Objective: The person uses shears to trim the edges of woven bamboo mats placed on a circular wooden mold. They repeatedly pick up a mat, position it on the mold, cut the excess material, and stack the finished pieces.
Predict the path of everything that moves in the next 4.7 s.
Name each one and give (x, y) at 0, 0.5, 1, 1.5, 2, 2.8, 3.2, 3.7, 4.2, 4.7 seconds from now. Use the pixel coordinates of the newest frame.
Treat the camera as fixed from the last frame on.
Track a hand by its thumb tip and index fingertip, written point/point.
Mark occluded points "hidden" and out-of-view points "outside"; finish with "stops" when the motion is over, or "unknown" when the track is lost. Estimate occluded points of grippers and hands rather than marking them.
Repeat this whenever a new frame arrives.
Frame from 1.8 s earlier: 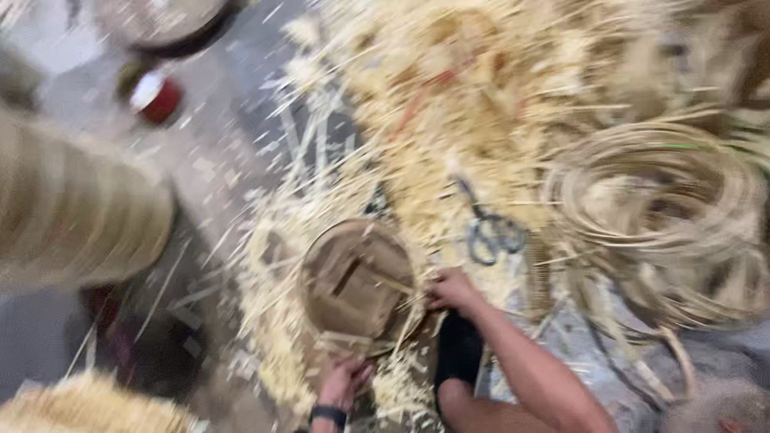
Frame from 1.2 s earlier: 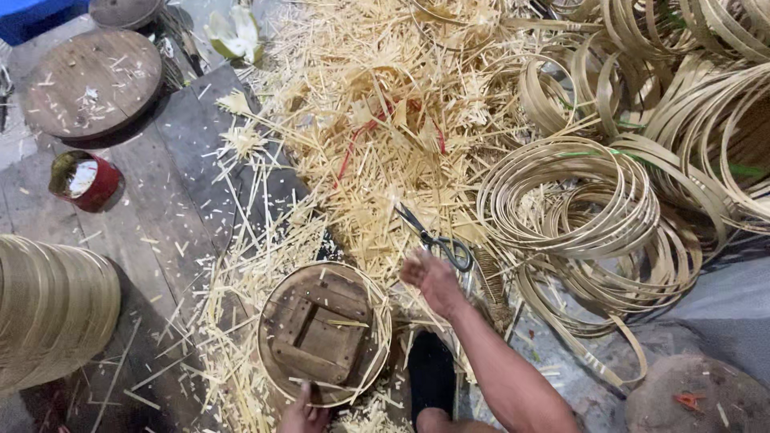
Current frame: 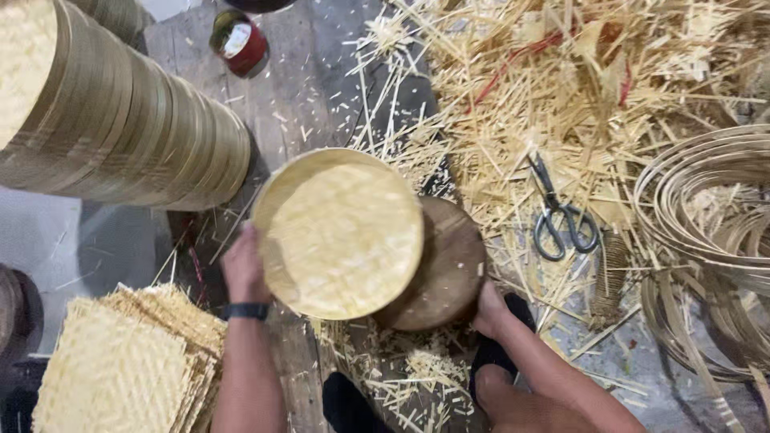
round wooden mold: (430, 265) (398, 265) (366, 266) stops
round woven bamboo tray: (338, 233) (361, 255) (340, 172) outside outside outside stops
woven bamboo mat: (111, 373) (111, 373) (111, 373) (111, 373) (111, 373) (76, 423) (85, 412) (358, 279) (377, 274) (378, 269)
left hand: (250, 227)/(265, 229) (380, 237)/(358, 216) (339, 245)/(341, 237) outside outside outside/(150, 430) (115, 389)/(121, 390) (371, 357)/(369, 342) (320, 293)/(317, 296) (339, 317)/(335, 317)
right hand: (484, 265)/(454, 267) (464, 291)/(454, 301) (473, 294)/(464, 299) (466, 287)/(461, 294) (464, 290)/(459, 294) (457, 290)/(454, 294) (453, 286)/(451, 292) (455, 263)/(453, 269) (443, 267)/(453, 256) (376, 313)/(370, 279)

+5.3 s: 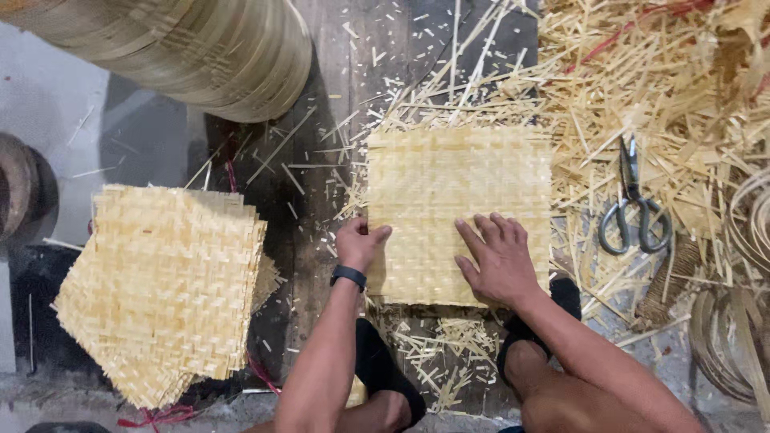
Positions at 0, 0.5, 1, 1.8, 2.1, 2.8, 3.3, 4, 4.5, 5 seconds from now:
woven bamboo mat: (458, 216) (451, 221) (431, 207) (466, 210) stops
thin bamboo hoop: hidden hidden outside (564, 208) (518, 213) (530, 141) (515, 343) (505, 291) (487, 233) (475, 200)
left hand: (387, 227)/(374, 227) (390, 228)/(375, 234) (375, 219)/(351, 219) (390, 191)/(417, 196) (376, 190)/(387, 210) (400, 211)/(431, 204) (432, 228)/(458, 248) (400, 200)/(431, 223) (364, 175)/(367, 203) (383, 202)/(379, 193)
right hand: (459, 258)/(460, 220) (716, 237)/(767, 214) outside (758, 231)/(688, 214) (688, 149)/(652, 187) (571, 196)/(686, 156) (450, 264)/(485, 224) (534, 202)/(546, 184) (628, 164)/(588, 188) (556, 194)/(566, 180)

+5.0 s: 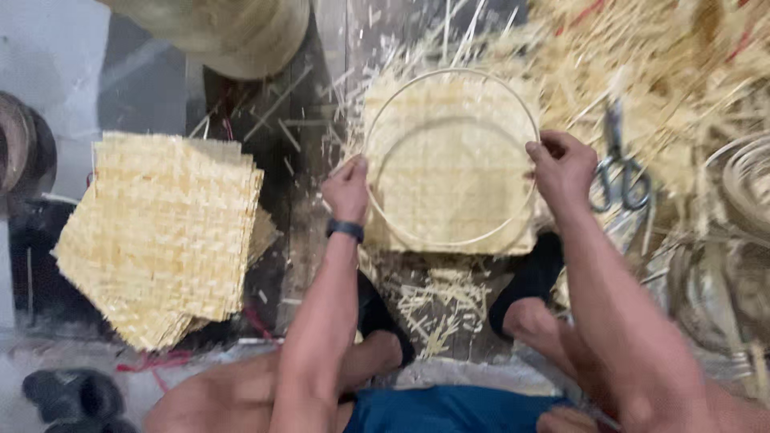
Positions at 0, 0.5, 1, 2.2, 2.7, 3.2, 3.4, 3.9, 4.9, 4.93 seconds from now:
woven bamboo mat: (451, 165) (451, 165) (451, 165) (455, 159) (447, 180) (444, 181) (443, 180) (448, 169) (454, 185) (454, 185)
thin bamboo hoop: (452, 158) (446, 167) (444, 168) (457, 161) (448, 177) (444, 177) (444, 177) (448, 170) (454, 185) (454, 185)
left hand: (363, 160)/(359, 154) (374, 181)/(363, 169) (371, 185)/(364, 179) (443, 102)/(441, 97) (445, 104)/(429, 126) (440, 105)/(418, 128) (409, 110)/(394, 136) (385, 126)/(382, 131) (356, 174)/(342, 169) (355, 173)/(344, 170)
right hand: (527, 148)/(537, 136) (516, 168)/(523, 160) (516, 161)/(525, 159) (415, 247)/(414, 204) (464, 106)/(472, 130) (487, 115)/(486, 141) (489, 115)/(486, 141) (420, 212)/(430, 175) (571, 166)/(598, 158) (567, 175)/(586, 163)

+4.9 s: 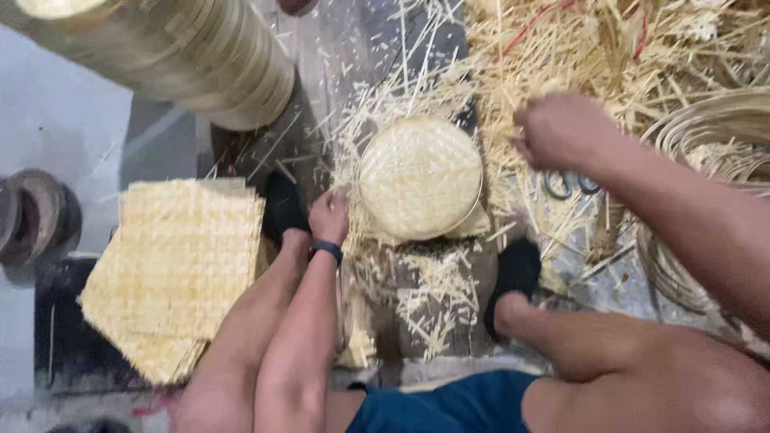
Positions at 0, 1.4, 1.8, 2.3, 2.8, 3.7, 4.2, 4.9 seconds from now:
round wooden mold: hidden (440, 213) (442, 218) (437, 214) (424, 192) (431, 192) stops
woven bamboo mat: (420, 178) (444, 203) (446, 207) (441, 204) (431, 182) (434, 184) stops
thin bamboo hoop: (420, 178) (442, 205) (445, 208) (441, 205) (429, 183) (434, 183) stops
large metal shears: (568, 171) (568, 171) (568, 171) (559, 167) (559, 203) (508, 185) (487, 170) (501, 173)
left hand: (343, 193)/(334, 195) (424, 168)/(407, 141) (431, 180)/(422, 169) (451, 185)/(392, 188) (462, 197)/(429, 161) (460, 222)/(459, 173) (440, 232)/(467, 188) (469, 229)/(447, 187)
right hand: (506, 150)/(521, 140) (467, 170)/(479, 168) (458, 176)/(475, 167) (549, 189)/(577, 172) (552, 222)/(567, 222) (517, 186)/(527, 181) (500, 175)/(515, 162) (502, 181)/(526, 172)

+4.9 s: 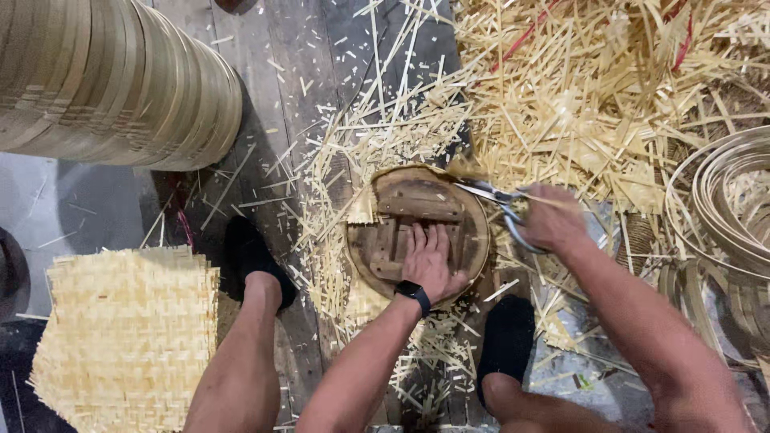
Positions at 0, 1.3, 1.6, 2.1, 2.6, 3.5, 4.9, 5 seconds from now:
large metal shears: (505, 202) (485, 190) (495, 194) (490, 187) (488, 194) (497, 196) (464, 174) (485, 152)
left hand: (462, 276)/(439, 224) (456, 259)/(429, 203) (450, 277)/(443, 216) (423, 289)/(450, 234) (467, 256)/(427, 215) (429, 299)/(440, 241) (414, 306)/(441, 257) (417, 302)/(442, 254)
right hand: (504, 219)/(535, 205) (498, 211)/(523, 198) (507, 215)/(530, 202) (498, 198)/(513, 184) (509, 211)/(523, 202) (521, 212)/(529, 195) (482, 180)/(492, 174) (490, 162)/(498, 164)

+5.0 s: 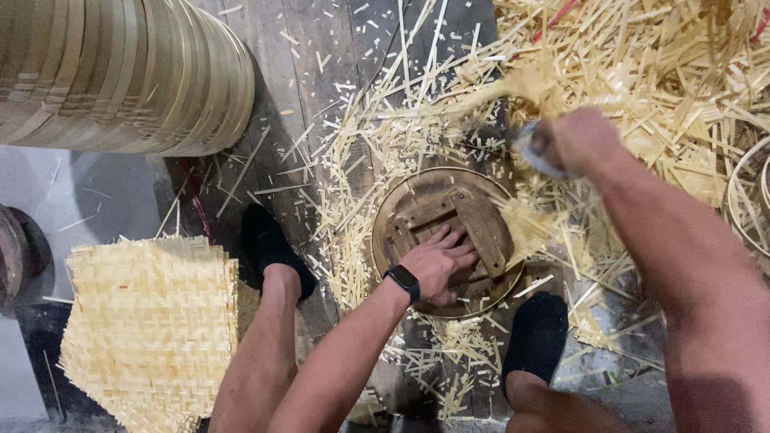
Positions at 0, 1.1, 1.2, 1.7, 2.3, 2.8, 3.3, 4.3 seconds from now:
round wooden mold: (446, 242) (450, 260) (454, 260) (441, 242) (454, 247) (452, 249) (454, 229) (557, 286)
woven bamboo mat: (446, 242) (458, 262) (462, 263) (443, 244) (454, 248) (452, 252) (457, 232) (410, 208)
thin bamboo hoop: (446, 242) (458, 262) (462, 263) (443, 244) (454, 248) (452, 252) (457, 232) (410, 208)
large metal shears: (529, 142) (638, 161) stops
left hand: (447, 303)/(475, 253) (478, 186)/(467, 188) (477, 181)/(470, 176) (524, 283)/(547, 283) (461, 211)/(473, 199) (388, 212)/(382, 213) (412, 290)/(407, 290) (326, 228)/(330, 220)
right hand: (534, 154)/(542, 155) (523, 251)/(527, 255) (532, 255)/(531, 256) (520, 236)/(519, 227) (525, 239)/(531, 235) (523, 266)/(527, 262) (520, 271)/(528, 270) (635, 275)/(573, 257)

